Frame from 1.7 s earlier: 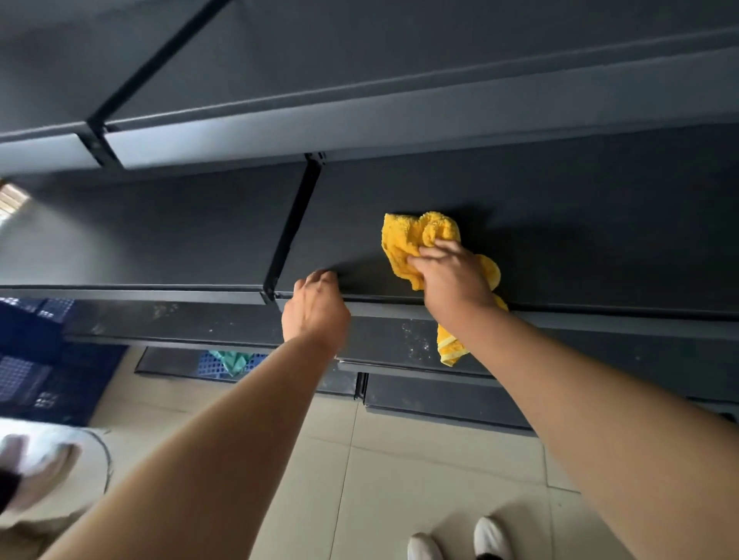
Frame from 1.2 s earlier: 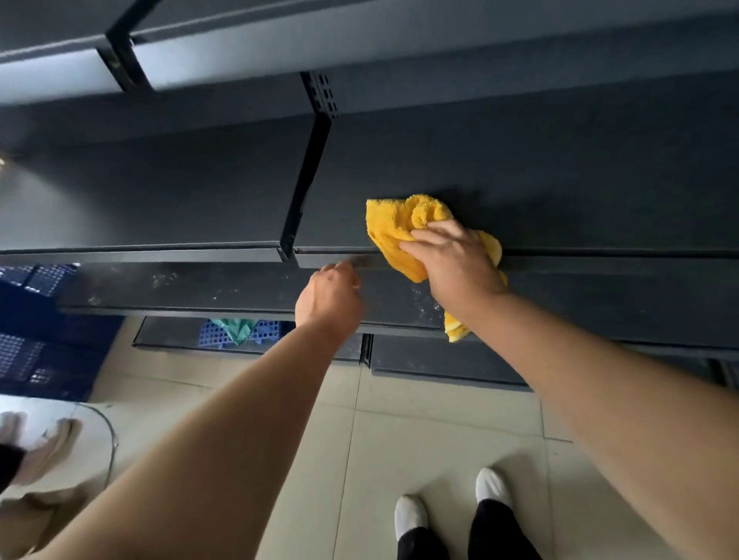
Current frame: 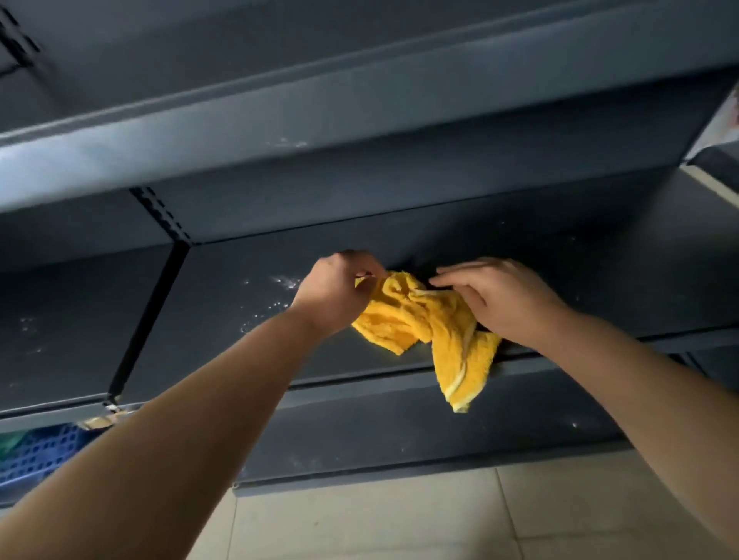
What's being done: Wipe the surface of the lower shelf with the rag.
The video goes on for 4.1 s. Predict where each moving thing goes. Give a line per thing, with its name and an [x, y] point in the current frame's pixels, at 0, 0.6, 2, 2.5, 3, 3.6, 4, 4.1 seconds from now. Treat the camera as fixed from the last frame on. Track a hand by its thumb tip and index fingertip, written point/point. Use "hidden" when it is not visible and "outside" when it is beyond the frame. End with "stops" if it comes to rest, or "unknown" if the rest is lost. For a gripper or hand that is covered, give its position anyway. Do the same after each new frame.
yellow rag: [427, 323] [435, 325] [301, 308] [285, 301] [224, 278] [232, 319] [250, 348] [217, 349]
left hand: [369, 277]/[385, 277] [419, 337]/[406, 292] [346, 277]/[333, 279] [338, 284]/[318, 260] [264, 258]/[245, 243] [272, 300]/[250, 280] [288, 329]/[271, 299] [258, 328]/[240, 302]
right hand: [455, 283]/[426, 274] [428, 326]/[429, 273] [347, 324]/[341, 329] [373, 303]/[364, 295] [387, 308]/[364, 284] [396, 312]/[365, 283] [350, 319]/[333, 312] [334, 324]/[316, 315]

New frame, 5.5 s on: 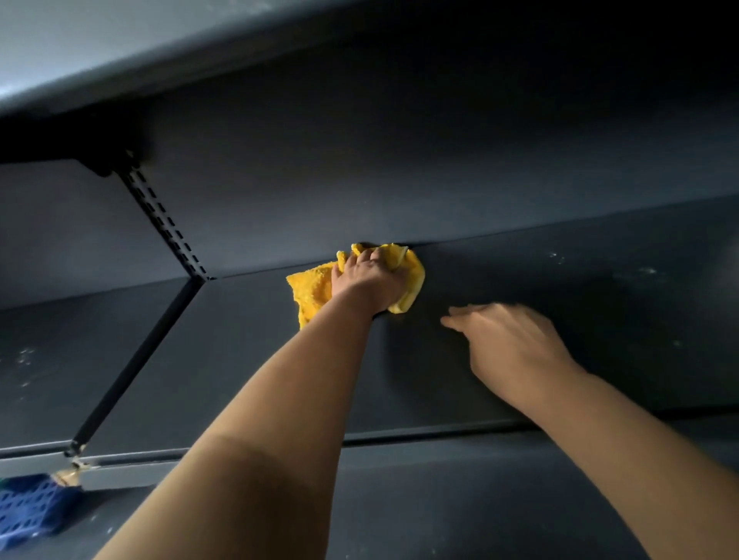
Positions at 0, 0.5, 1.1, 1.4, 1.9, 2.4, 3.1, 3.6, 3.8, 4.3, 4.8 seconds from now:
yellow rag: [356, 281] [388, 305] [427, 322] [512, 343] [519, 287] [530, 266] [577, 328] [637, 338] outside outside [682, 221]
left hand: [398, 265]/[377, 244] [437, 293]/[414, 270] [476, 299]/[441, 277] [504, 293]/[465, 248] [435, 282]/[446, 259] [471, 283]/[442, 259] [465, 291]/[458, 264] [502, 298]/[499, 272] [644, 315]/[626, 273] [683, 323]/[656, 280] [667, 291]/[630, 247]
right hand: [479, 332]/[431, 304] [474, 321]/[461, 315] [551, 321]/[519, 298] [560, 304]/[537, 279] [491, 282]/[491, 252] [514, 257]/[514, 234] [535, 329]/[540, 292] [611, 337]/[606, 300] [724, 325]/[715, 291] [722, 276]/[708, 251] [670, 226]/[666, 201]

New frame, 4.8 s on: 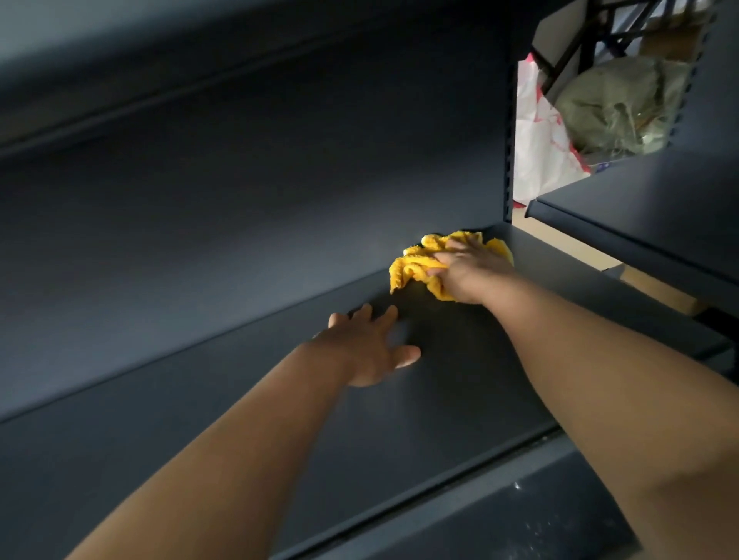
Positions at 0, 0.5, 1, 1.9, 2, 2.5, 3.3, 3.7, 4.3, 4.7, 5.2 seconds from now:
yellow rag: [445, 263] [526, 271] [597, 323] [405, 343] [412, 326] [226, 412] [115, 479] outside outside outside outside
left hand: [417, 348]/[395, 303] [413, 348]/[400, 308] [411, 348]/[389, 309] [265, 384]/[266, 375] [256, 387]/[258, 374] [73, 467]/[93, 412] [143, 457]/[151, 422] [21, 543]/[10, 498] outside outside outside
right hand: [433, 271]/[432, 246] [506, 270]/[513, 249] [558, 325]/[565, 298] [379, 353]/[382, 324] [386, 338]/[392, 308] [187, 424]/[207, 392] [215, 440]/[204, 417] [65, 515]/[54, 503] outside outside outside

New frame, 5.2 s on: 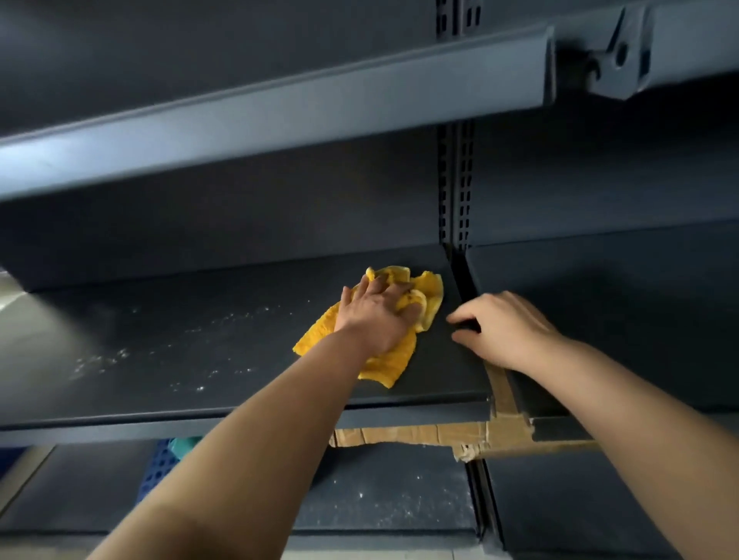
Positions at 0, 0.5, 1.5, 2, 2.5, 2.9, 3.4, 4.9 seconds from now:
yellow rag: [375, 323] [392, 306] [277, 318] [278, 379] [421, 292] [356, 302] [337, 339] [158, 371]
left hand: [417, 302]/[406, 279] [421, 303]/[405, 264] [164, 335]/[163, 302] [215, 324]/[212, 291] [277, 316]/[288, 293] [271, 310]/[284, 298] [278, 302]/[291, 280] [192, 358]/[181, 337]
right hand: [448, 331]/[441, 315] [450, 336]/[444, 326] [239, 306]/[261, 279] [245, 365]/[246, 330] [399, 266]/[413, 248] [332, 280]/[342, 262] [313, 312]/[318, 294] [230, 353]/[240, 339]

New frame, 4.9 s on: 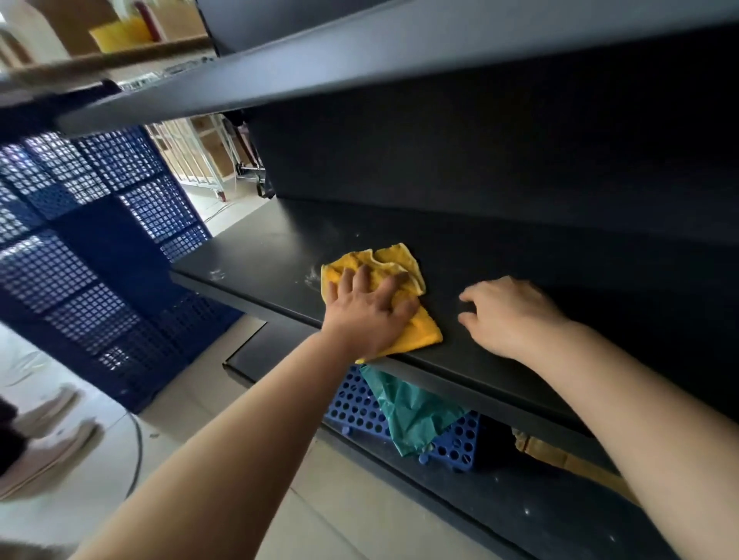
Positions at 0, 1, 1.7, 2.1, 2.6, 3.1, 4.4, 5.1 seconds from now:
yellow rag: [379, 300] [307, 228] [257, 237] [314, 265] [264, 257] [204, 254] [253, 259] [300, 217]
left hand: [415, 300]/[401, 274] [323, 219]/[320, 209] [273, 228]/[268, 221] [320, 257]/[312, 230] [193, 247]/[193, 234] [163, 251]/[166, 236] [280, 237]/[266, 225] [323, 204]/[316, 193]
right hand: [457, 310]/[463, 297] [332, 244]/[338, 231] [329, 243]/[342, 232] [332, 230]/[340, 214] [247, 270]/[262, 237] [205, 261]/[195, 251] [306, 248]/[308, 233] [308, 247]/[309, 233]

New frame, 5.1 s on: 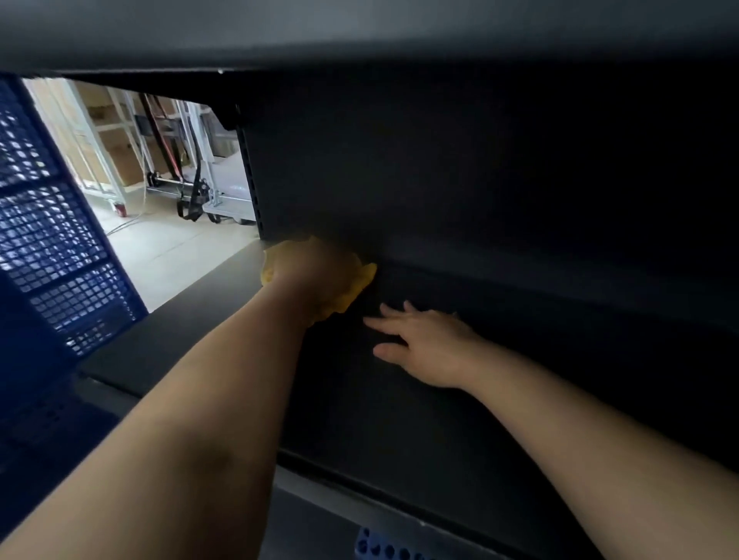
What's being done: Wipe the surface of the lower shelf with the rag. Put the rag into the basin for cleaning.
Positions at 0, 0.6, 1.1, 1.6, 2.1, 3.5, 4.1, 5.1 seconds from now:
yellow rag: [318, 277] [289, 318] [469, 338] [640, 369] outside hidden hidden hidden
left hand: [363, 263]/[338, 243] [332, 296]/[306, 277] [522, 324]/[486, 292] [720, 361]/[663, 320] outside unknown
right hand: [372, 341]/[359, 313] [383, 353]/[376, 318] [665, 393]/[645, 380] outside outside unknown

